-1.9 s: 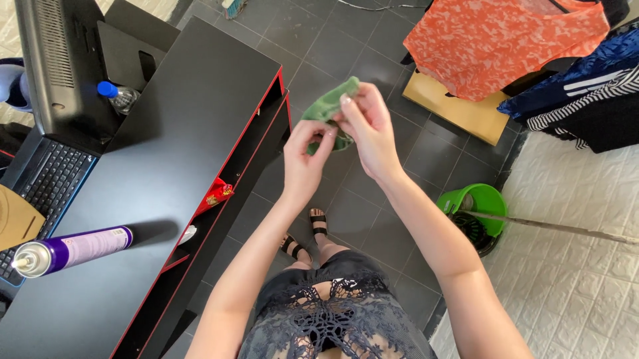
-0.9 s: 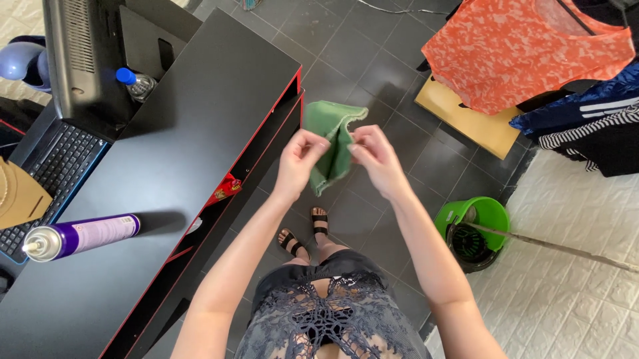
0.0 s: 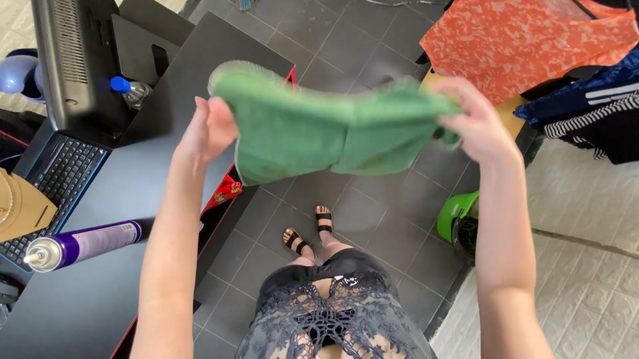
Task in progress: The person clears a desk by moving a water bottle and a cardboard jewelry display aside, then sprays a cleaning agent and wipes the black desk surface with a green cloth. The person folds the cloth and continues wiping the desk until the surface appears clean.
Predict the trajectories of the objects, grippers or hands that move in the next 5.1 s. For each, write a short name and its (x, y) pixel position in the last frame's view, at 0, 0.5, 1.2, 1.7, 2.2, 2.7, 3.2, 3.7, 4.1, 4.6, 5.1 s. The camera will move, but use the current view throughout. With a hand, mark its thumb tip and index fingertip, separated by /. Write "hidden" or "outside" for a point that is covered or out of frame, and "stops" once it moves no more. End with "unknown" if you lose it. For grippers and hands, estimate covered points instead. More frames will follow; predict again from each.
green cloth: (329, 130) (331, 157) (336, 145) (336, 150) (341, 134) (325, 118) (320, 151) (316, 152) (308, 143) (280, 154) (284, 182)
left hand: (201, 96)/(238, 101) (269, 129)/(277, 124) (261, 130)/(241, 107) (262, 123)/(266, 101) (255, 121)/(249, 121) (306, 109)/(313, 121) (302, 148)/(289, 150) (308, 130)/(306, 132) (277, 123)/(282, 121) (239, 122)/(254, 135) (239, 181)/(252, 179)
right hand: (436, 118)/(433, 82) (438, 125)/(412, 118) (411, 143)/(412, 133) (421, 150)/(417, 131) (439, 130)/(439, 124) (342, 121)/(343, 119) (332, 146)/(343, 116) (336, 164)/(339, 137) (368, 150)/(375, 140) (326, 179)/(320, 154) (302, 160)/(300, 132)

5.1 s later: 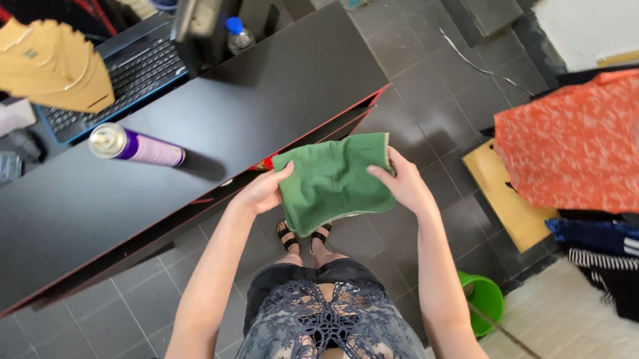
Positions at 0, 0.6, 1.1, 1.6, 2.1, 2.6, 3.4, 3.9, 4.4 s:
green cloth: (334, 182) (244, 208) (195, 282) (154, 271) (120, 325) (115, 343) (155, 301) (204, 231) (247, 169)
purple spray can: (140, 149) (140, 149) (145, 152) (116, 230) (68, 229) (4, 251) (202, 134) (367, 103) (266, 173)
left hand: (296, 161)/(303, 164) (231, 214)/(233, 204) (163, 294)/(171, 280) (127, 280)/(143, 268) (90, 344)/(108, 326) outside/(107, 343) (126, 314)/(143, 300) (187, 234)/(179, 226) (295, 209)/(271, 162)
right hand: (365, 171)/(373, 145) (250, 243)/(236, 239) (144, 173)/(116, 117) (91, 220)/(88, 151) (32, 215)/(42, 183) (16, 265)/outside (203, 150)/(180, 129) (343, 86)/(342, 52) (243, 161)/(247, 110)

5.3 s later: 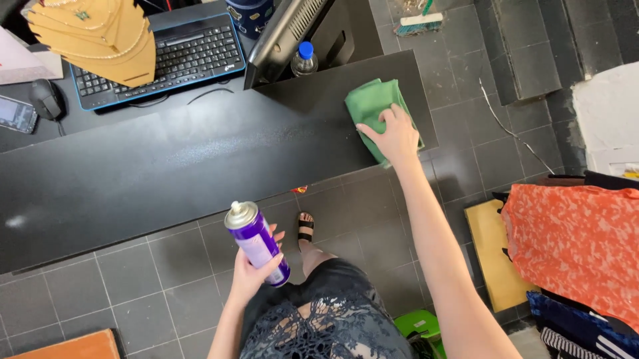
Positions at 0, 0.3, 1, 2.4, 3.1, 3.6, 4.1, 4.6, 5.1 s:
green cloth: (379, 115) (363, 113) (398, 98) (413, 101) (412, 71) (350, 104) (382, 146) (407, 84) (373, 91)
purple spray can: (258, 243) (236, 258) (221, 236) (244, 223) (241, 225) (244, 224) stops
left hand: (282, 256)/(272, 228) (261, 266)/(247, 252) (247, 240)/(226, 230) (265, 234)/(240, 211) (263, 235)/(224, 208) (266, 236)/(242, 215) (266, 231)/(242, 219) (266, 233)/(244, 222) (269, 233)/(248, 218)
right hand: (359, 126)/(383, 126) (334, 112)/(345, 84) (377, 90)/(393, 68) (395, 89)/(407, 67) (394, 55)/(406, 33) (328, 100)/(340, 71) (365, 153)/(362, 126) (386, 75)/(396, 52) (353, 86)/(365, 60)

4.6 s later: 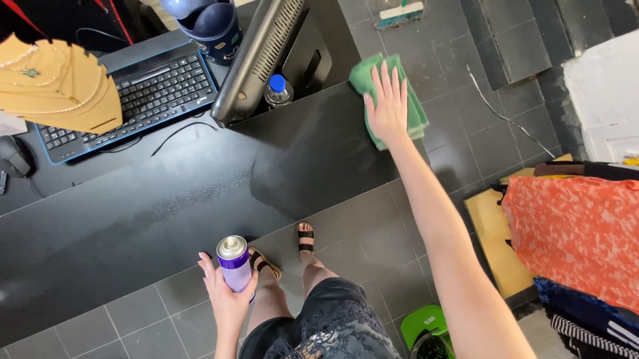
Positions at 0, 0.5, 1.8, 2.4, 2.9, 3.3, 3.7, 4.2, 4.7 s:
green cloth: (389, 101) (354, 112) (326, 172) (114, 254) (171, 161) (150, 223) (246, 205) (158, 230) (282, 167)
purple spray can: (236, 267) (237, 265) (194, 291) (122, 328) (117, 322) (127, 314) (125, 314) (129, 312) (126, 316)
left hand: (257, 275)/(234, 264) (261, 274)/(237, 260) (221, 299)/(177, 265) (144, 335)/(101, 304) (140, 328)/(96, 303) (156, 317)/(98, 299) (154, 316)/(101, 299) (155, 313)/(98, 300) (150, 318)/(96, 303)
right hand: (366, 93)/(374, 67) (332, 108)/(342, 81) (305, 169)/(314, 145) (104, 276)/(68, 265) (162, 181)/(137, 165) (142, 247)/(113, 237) (235, 226)/(215, 215) (142, 256)/(114, 244) (264, 159)/(277, 133)

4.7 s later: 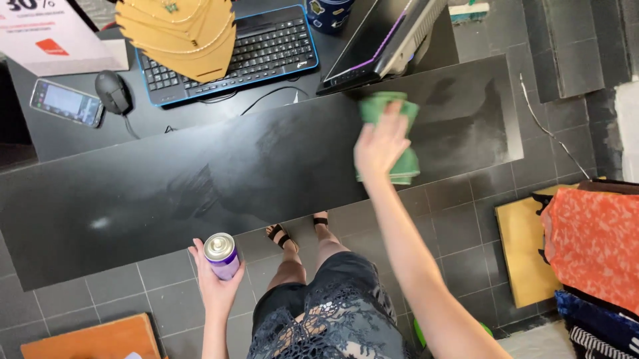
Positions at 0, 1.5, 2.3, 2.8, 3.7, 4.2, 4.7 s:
green cloth: (389, 138) (495, 109) (421, 165) (504, 96) (336, 154) (496, 135) (422, 143)
right hand: (371, 128)/(393, 103) (485, 95)/(492, 74) (401, 170)/(391, 159) (494, 76)/(503, 57) (315, 169)/(304, 149) (475, 124)/(501, 105) (401, 140)/(409, 117)

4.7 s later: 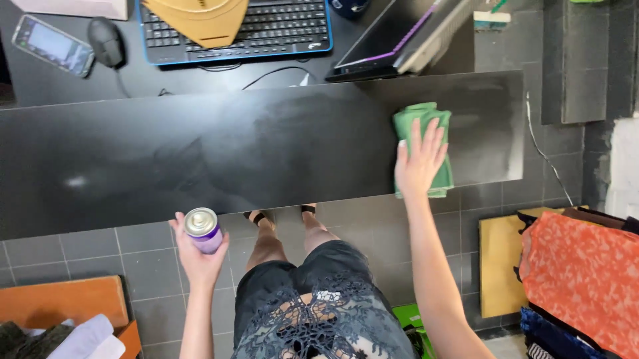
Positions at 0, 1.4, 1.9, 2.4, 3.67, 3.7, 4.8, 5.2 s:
green cloth: (423, 150) (310, 123) (148, 130) (254, 171) (209, 114) (197, 115) (250, 167) (251, 168)
purple spray can: (204, 231) (171, 245) (171, 242) (177, 242) (115, 274) (113, 276) (125, 57) (135, 66)
left hand: (226, 237)/(184, 216) (182, 257)/(160, 238) (182, 256)/(159, 237) (180, 258)/(158, 237) (137, 262)/(114, 261) (135, 263)/(112, 263) (134, 73)/(108, 42) (143, 84)/(123, 46)
right hand: (403, 143)/(415, 121) (295, 114)/(295, 91) (123, 144)/(96, 121) (240, 178)/(220, 164) (188, 127)/(164, 108) (178, 127)/(151, 108) (238, 185)/(217, 173) (240, 187)/(219, 174)

